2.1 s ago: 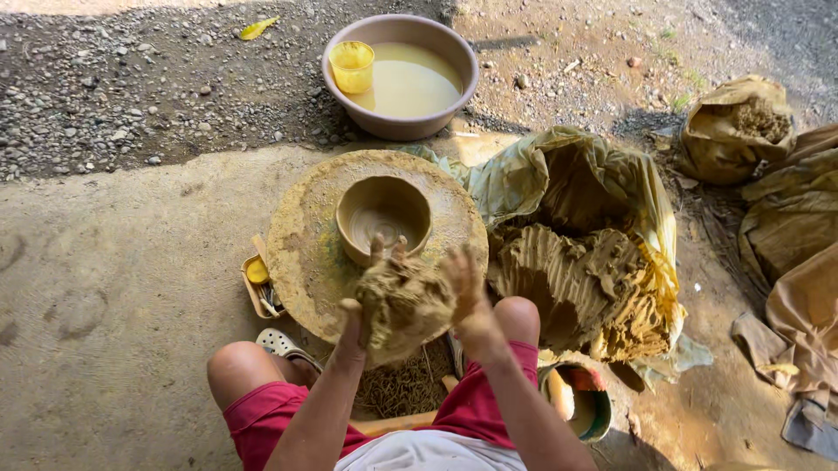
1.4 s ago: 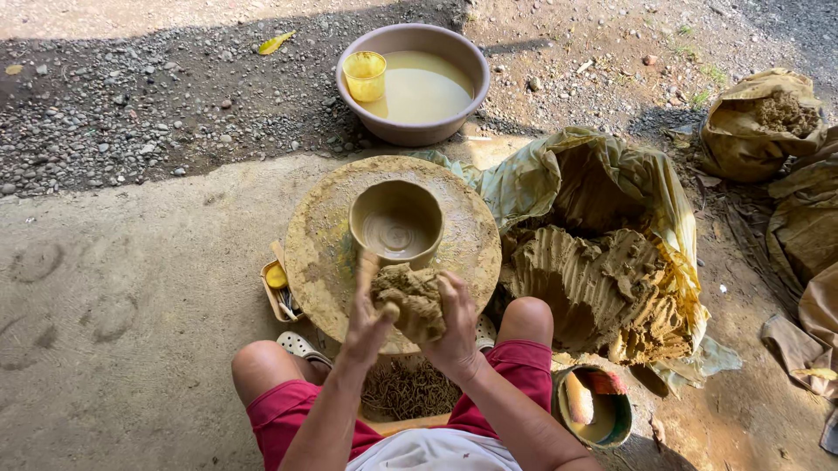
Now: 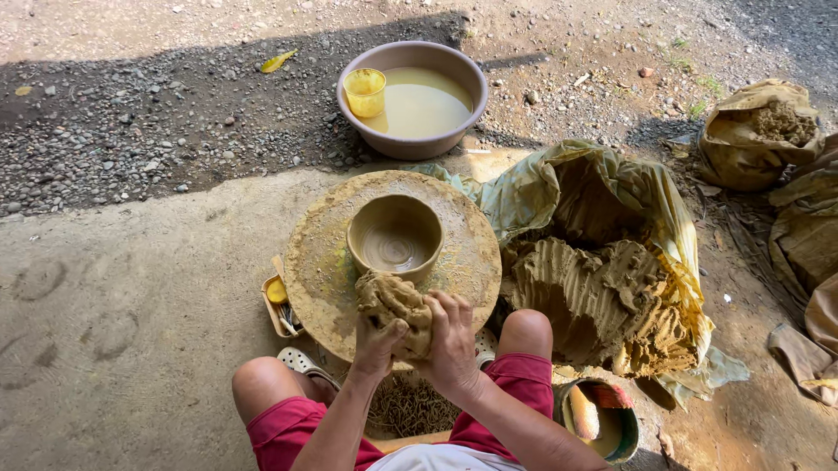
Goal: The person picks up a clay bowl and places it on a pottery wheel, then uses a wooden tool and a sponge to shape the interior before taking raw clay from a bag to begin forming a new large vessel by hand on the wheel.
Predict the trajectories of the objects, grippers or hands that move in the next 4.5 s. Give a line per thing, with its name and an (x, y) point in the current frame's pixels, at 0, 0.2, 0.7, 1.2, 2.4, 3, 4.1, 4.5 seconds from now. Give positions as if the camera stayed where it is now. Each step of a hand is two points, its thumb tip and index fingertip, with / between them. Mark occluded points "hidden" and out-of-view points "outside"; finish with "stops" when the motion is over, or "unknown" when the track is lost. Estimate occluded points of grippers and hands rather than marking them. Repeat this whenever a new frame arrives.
lump of raw clay shaped into a coil: (395, 313) (400, 322) (408, 304) (414, 290) (398, 295) (388, 272) (451, 306) (444, 314)
left hand: (406, 317)/(399, 290) (391, 306)/(393, 298) (416, 313)/(406, 287) (423, 313)/(399, 272) (423, 321)/(412, 297) (426, 307)/(413, 281) (449, 346)/(421, 323) (446, 378)/(448, 322)
right hand: (398, 352)/(429, 291) (441, 360)/(460, 275) (412, 360)/(434, 288) (417, 358)/(432, 290) (448, 367)/(442, 273) (413, 362)/(431, 272) (454, 285)/(461, 246) (446, 315)/(428, 265)

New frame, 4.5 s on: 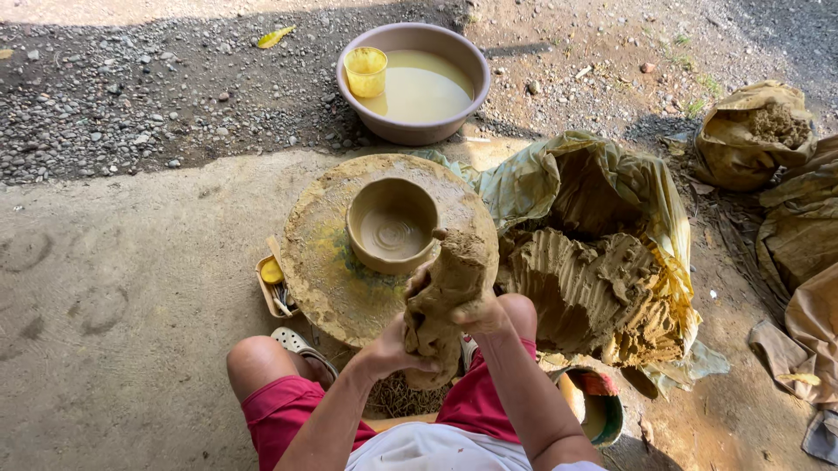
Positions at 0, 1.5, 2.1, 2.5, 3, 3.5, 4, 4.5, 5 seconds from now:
lump of raw clay shaped into a coil: (440, 305) (464, 249) (448, 253) (454, 273) (455, 263) (469, 240) (456, 231) (441, 272) (457, 267)
left hand: (440, 369)/(443, 314) (450, 333)/(419, 256) (447, 305)/(422, 269) (432, 313)/(406, 230) (460, 333)/(466, 260) (463, 343)/(468, 278) (438, 303)/(404, 265) (453, 301)/(443, 214) (470, 324)/(466, 247)
right hand: (443, 306)/(426, 256) (444, 258)/(477, 216) (473, 284)/(496, 186) (438, 280)/(451, 201) (446, 252)/(447, 172) (469, 213)/(480, 136) (472, 205)/(490, 127) (428, 281)/(416, 236) (449, 255)/(443, 205)

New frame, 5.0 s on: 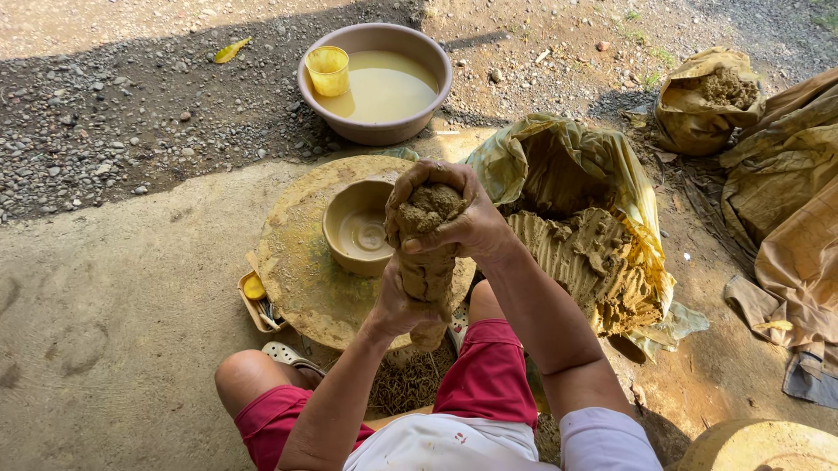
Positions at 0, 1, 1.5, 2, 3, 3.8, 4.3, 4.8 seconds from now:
lump of raw clay shaped into a coil: (428, 262) (442, 236) (463, 209) (461, 229) (461, 224) (456, 218) (450, 205) (447, 195)
left hand: (447, 317)/(438, 240) (437, 342)/(411, 266) (398, 299)/(391, 238) (385, 279)/(396, 235) (374, 250)/(338, 227) (373, 273)/(382, 219) (380, 268)/(392, 214) (387, 262)/(400, 211)
right hand: (415, 251)/(404, 202) (435, 176)/(448, 132) (522, 140)/(544, 119) (511, 183)/(527, 172) (513, 178)/(528, 169) (498, 163)/(513, 153) (484, 148)/(497, 137) (474, 134)/(487, 124)

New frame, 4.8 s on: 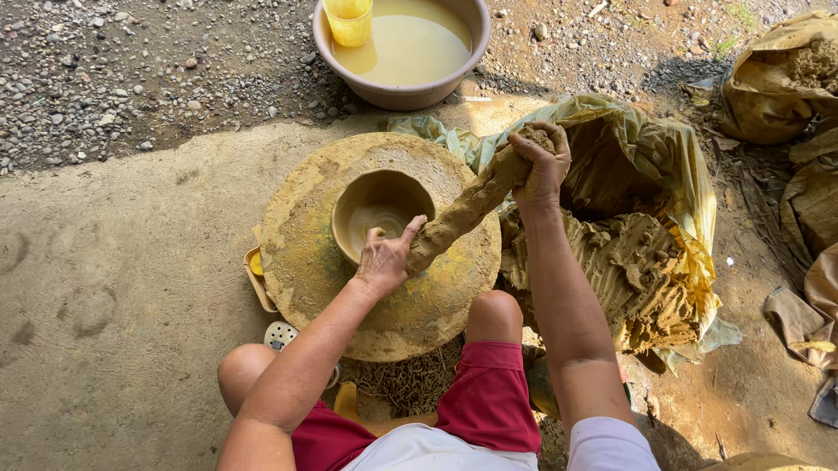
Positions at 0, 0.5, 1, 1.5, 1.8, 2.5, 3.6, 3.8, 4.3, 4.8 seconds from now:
lump of raw clay shaped into a coil: (474, 203) (472, 188) (472, 179) (460, 208) (460, 225) (445, 238) (431, 243) stops
left hand: (399, 264)/(418, 211) (415, 255)/(417, 196) (434, 256)/(419, 192) (332, 301)/(284, 296) (407, 277)/(351, 223) (405, 280)/(421, 209) (410, 272)/(426, 209) (403, 262)/(423, 206) (410, 251)/(429, 198) (407, 260)/(421, 203)
right hand: (516, 137)/(534, 124) (505, 119)/(522, 107) (503, 116)/(521, 104) (512, 133)/(528, 123) (512, 158)/(530, 147) (496, 171)/(511, 162) (486, 173)/(498, 167) (485, 169)/(499, 164) (474, 157)/(487, 156) (481, 192)/(486, 163)

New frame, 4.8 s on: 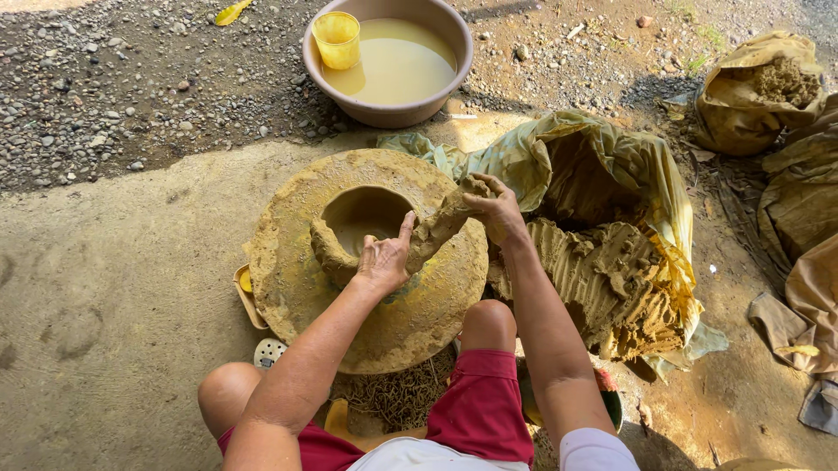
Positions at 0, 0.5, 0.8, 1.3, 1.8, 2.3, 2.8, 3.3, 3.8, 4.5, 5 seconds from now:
lump of raw clay shaped into a coil: (419, 246) (410, 256) (405, 254) (401, 256) (402, 255) (404, 255) (408, 247) (365, 262) (361, 257) (358, 256) (354, 254)
left hand: (395, 266)/(407, 210) (399, 288)/(412, 214) (388, 278)/(407, 213) (385, 280)/(405, 211) (392, 280)/(409, 211) (397, 283)/(405, 214) (405, 266)/(402, 201) (401, 252)/(402, 198) (422, 273)/(410, 193) (402, 270)/(406, 206) (398, 267)/(403, 202)
right hand: (463, 198)/(469, 171) (452, 237)/(457, 194) (444, 240)/(451, 198) (437, 241)/(441, 206) (433, 241)/(437, 207) (433, 237)/(435, 201) (427, 221)/(437, 189) (459, 192)/(472, 187) (457, 230)/(483, 226) (442, 211)/(444, 203) (442, 241)/(470, 225)

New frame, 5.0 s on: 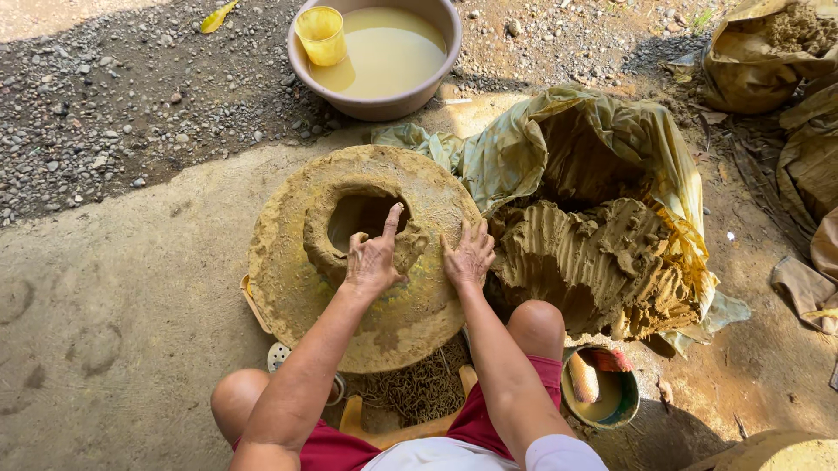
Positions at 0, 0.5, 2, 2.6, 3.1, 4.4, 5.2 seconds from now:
left hand: (394, 269)/(393, 204) (408, 279)/(394, 198) (403, 275)/(403, 207) (405, 271)/(403, 206) (401, 266)/(404, 208) (393, 239)/(385, 233) (376, 266)/(366, 229)
right hand: (441, 238)/(468, 218) (442, 250)/(472, 237) (448, 258)/(481, 249) (445, 247)/(477, 231) (437, 265)/(474, 253) (419, 257)/(417, 241) (427, 241)/(429, 232)

